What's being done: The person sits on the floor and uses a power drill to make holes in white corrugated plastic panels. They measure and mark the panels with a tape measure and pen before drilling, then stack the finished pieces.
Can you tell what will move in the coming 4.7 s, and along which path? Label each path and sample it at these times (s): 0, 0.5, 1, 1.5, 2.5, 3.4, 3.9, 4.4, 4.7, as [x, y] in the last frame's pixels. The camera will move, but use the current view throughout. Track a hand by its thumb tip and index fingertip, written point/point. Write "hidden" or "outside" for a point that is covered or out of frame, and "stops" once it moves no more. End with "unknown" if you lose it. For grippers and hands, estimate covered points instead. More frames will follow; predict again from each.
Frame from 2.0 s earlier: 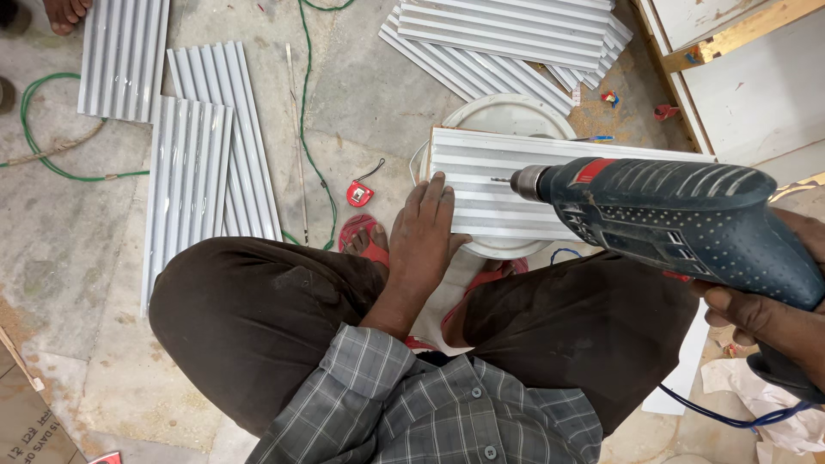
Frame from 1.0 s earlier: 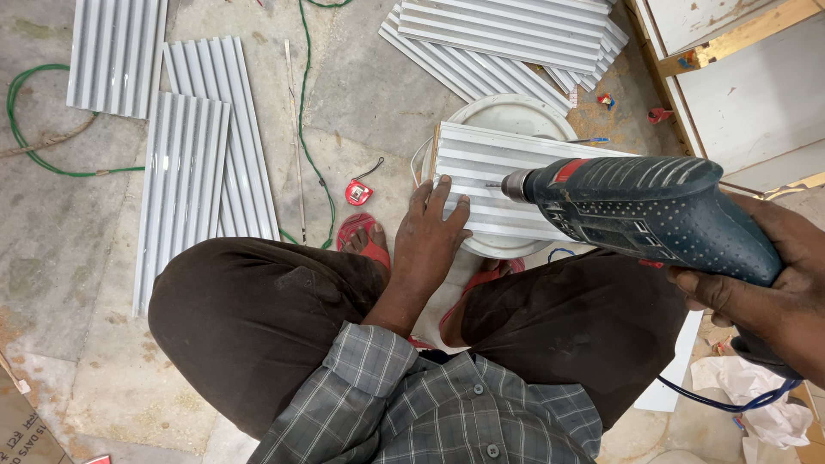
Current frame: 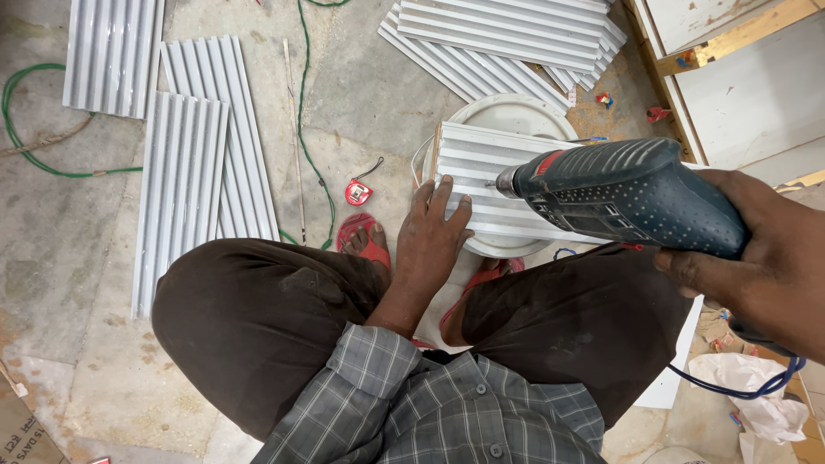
power drill: [619, 196] [612, 192] [601, 192] [599, 191] [597, 194] [589, 198] [594, 191] [737, 234] [678, 257]
white corrugated panel: [541, 184] [546, 187] [542, 188] [547, 188] [552, 187] [555, 190] [554, 197] [563, 183] [572, 180]
left hand: [469, 233]/[466, 199] [471, 234]/[466, 201] [471, 233]/[464, 200] [470, 231]/[462, 198] [469, 230]/[462, 197] [469, 228]/[463, 196] [468, 229]/[463, 198] [456, 159]/[427, 101] [462, 136]/[439, 103]
right hand: [663, 262]/[678, 198] [656, 258]/[673, 203] [645, 264]/[670, 207] [642, 267]/[661, 224] [628, 262]/[649, 216] [622, 262]/[641, 232] [621, 254]/[643, 199] [749, 330]/[742, 324] [698, 344]/[706, 312]

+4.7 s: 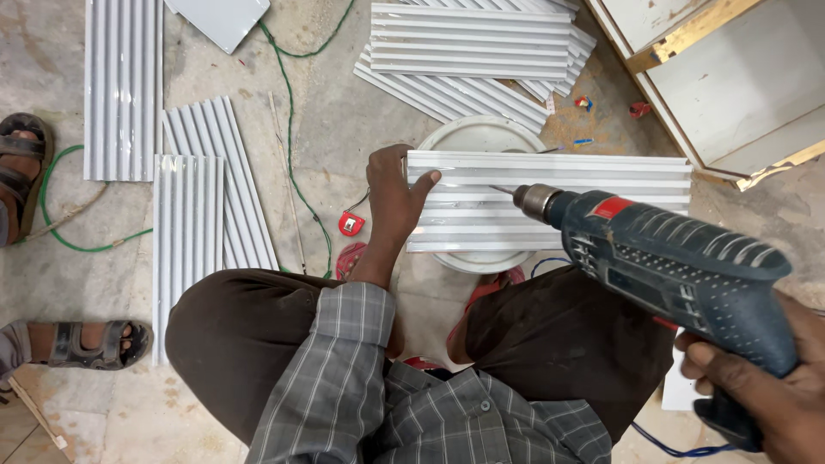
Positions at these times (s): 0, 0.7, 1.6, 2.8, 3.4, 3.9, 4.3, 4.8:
power drill: [664, 264] [614, 287] [594, 282] [595, 279] [593, 279] [609, 279] [759, 289] [742, 268]
white corrugated panel: [548, 201] [535, 192] [533, 192] [534, 191] [532, 192] [551, 192] [519, 189] [412, 9]
left hand: [435, 176]/[408, 150] [421, 158]/[396, 139] [422, 157]/[404, 142] [425, 158]/[408, 144] [426, 159]/[409, 145] [444, 158]/[424, 141] [421, 155]/[414, 161] [297, 9]/[293, 32]
right hand: [699, 352]/[704, 317] [647, 383]/[670, 321] [630, 369]/[665, 304] [628, 366]/[666, 306] [626, 365]/[659, 308] [636, 372]/[665, 320] [779, 408]/[782, 366] [760, 352]/[741, 325]

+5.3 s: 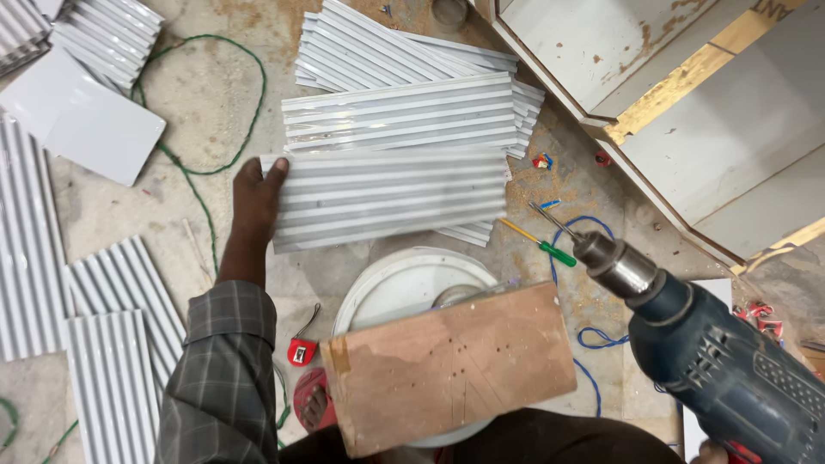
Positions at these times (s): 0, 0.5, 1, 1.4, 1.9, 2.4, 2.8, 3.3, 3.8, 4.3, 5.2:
power drill: [722, 361] [694, 361] [704, 346] [607, 339] [582, 322] [575, 323] [576, 323] [576, 309] [578, 316] stops
white corrugated panel: [389, 196] [418, 203] stops
white corrugated panel: [113, 393] [113, 393] [113, 393] [113, 393] [113, 393] [113, 393] [113, 393] [113, 393] [113, 393] [180, 391] [369, 292]
plywood board: [451, 367] [451, 367] [451, 367] [451, 367] [451, 367] [451, 367] [451, 367] [451, 367] [451, 367] [470, 376] [524, 416]
left hand: [283, 161]/[283, 166] [335, 226]/[325, 206] [328, 358]/[310, 342] outside/[455, 409] [452, 451]/[459, 398] [455, 444]/[458, 389] [453, 444]/[455, 391] [429, 443]/[434, 390] [208, 383]/[163, 372] [235, 395]/[145, 410] [365, 423]/[349, 290]
right hand: [623, 279]/[596, 268] [722, 434]/[705, 384] [751, 427]/[720, 387] [626, 392]/[607, 372] [591, 357]/[578, 340] [567, 347]/[554, 350] [569, 346]/[558, 350] [545, 340]/[530, 348] [550, 303]/[549, 291] [424, 438]/[427, 417] [529, 260]/[533, 234]

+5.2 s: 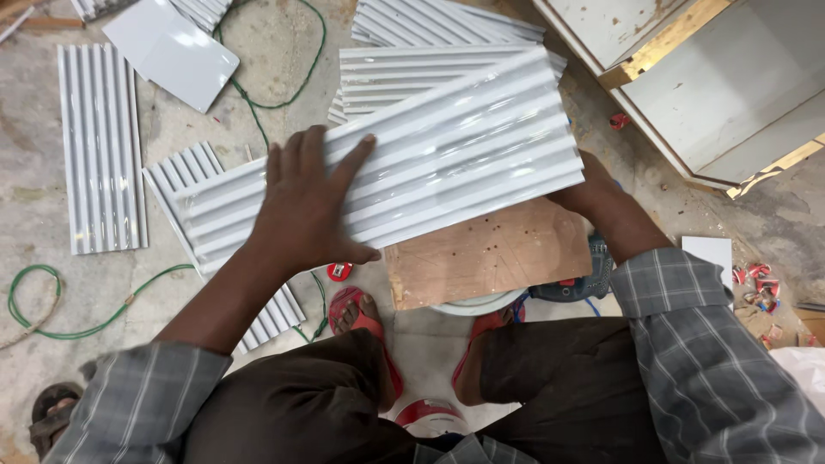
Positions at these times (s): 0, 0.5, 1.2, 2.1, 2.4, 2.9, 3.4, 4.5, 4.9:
white corrugated panel: [384, 174] [383, 185] [438, 240] [447, 216] [434, 214] stops
red tape measure: [339, 271] [339, 271] [339, 271] [339, 271] [339, 271] [349, 309] [358, 345] [452, 195] [452, 178]
pen with purple cap: hidden hidden [663, 98] [588, 151] [644, 115] [667, 122] [546, 223] [622, 218] [645, 211]
left hand: [369, 263]/[367, 137] [386, 268]/[388, 150] [438, 306]/[463, 202] [452, 270]/[457, 209] [291, 260]/[306, 269] [348, 270]/[334, 252] [380, 333]/[367, 322] [464, 206]/[467, 186] [458, 175]/[452, 178]
right hand: [527, 178]/[533, 160] [529, 189]/[533, 174] [676, 162]/[670, 173] [602, 188]/[595, 191] [647, 148]/[633, 141] [602, 159]/[604, 144] [506, 213]/[492, 206] [619, 199]/[625, 197] [633, 188]/[639, 187]

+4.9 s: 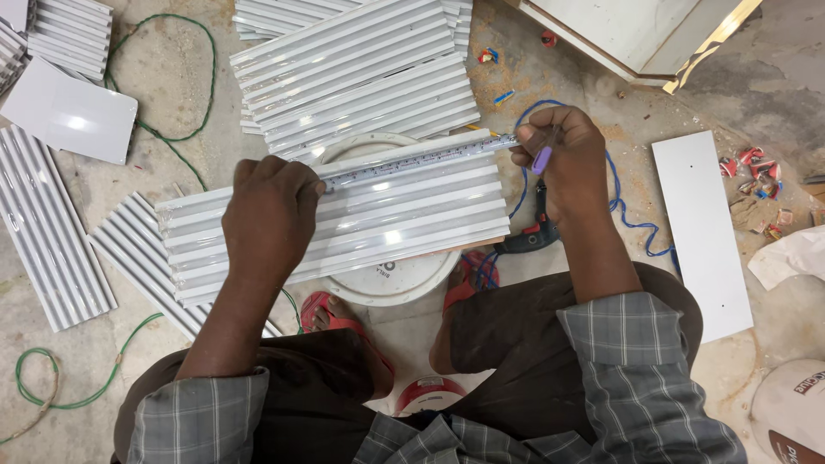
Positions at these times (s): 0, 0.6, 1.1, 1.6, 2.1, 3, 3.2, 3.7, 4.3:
red tape measure: [313, 188] [326, 201] [326, 204] [331, 206] [335, 209] [340, 211] [341, 211] [342, 212] [348, 295]
pen with purple cap: [548, 147] [530, 165] [516, 175] [513, 173] [564, 163] [524, 185] [525, 186] [551, 173] [339, 286]
left hand: [315, 185]/[311, 189] [328, 203]/[327, 205] [328, 207]/[329, 205] [335, 209]/[330, 207] [336, 213]/[334, 212] [340, 217]/[339, 215] [341, 216]/[339, 216] [340, 214]/[340, 214] [306, 284]/[318, 287]
right hand: [522, 129]/[529, 125] [518, 153]/[516, 146] [508, 166]/[506, 158] [504, 165]/[505, 159] [527, 145]/[518, 135] [478, 184]/[479, 183] [479, 184]/[479, 183] [505, 167]/[500, 168] [308, 311]/[301, 280]

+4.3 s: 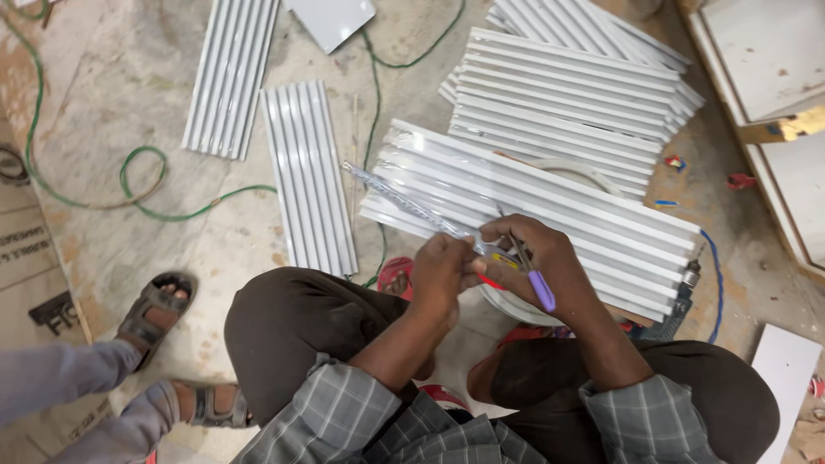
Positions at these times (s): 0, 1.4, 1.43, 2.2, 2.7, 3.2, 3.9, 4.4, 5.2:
red tape measure: [492, 268] [508, 237] [508, 237] [513, 228] [513, 230] [514, 230] [547, 228] [548, 229] [526, 228]
pen with purple cap: [526, 262] [513, 256] [514, 256] [521, 247] [519, 247] [539, 208] [481, 186] [480, 187] [540, 240]
left hand: [468, 237]/[469, 245] [431, 208]/[442, 226] [432, 209]/[443, 227] [485, 248]/[488, 220] [489, 248]/[491, 215] [490, 249]/[494, 219] [499, 255]/[497, 244] [500, 255]/[498, 242] [495, 248]/[498, 214]
right hand: [485, 264]/[489, 234] [501, 238]/[500, 229] [502, 237]/[501, 228] [510, 233]/[511, 222] [510, 233]/[511, 222] [490, 185]/[480, 170] [442, 186]/[448, 184] [443, 185]/[448, 184] [521, 239]/[527, 210]

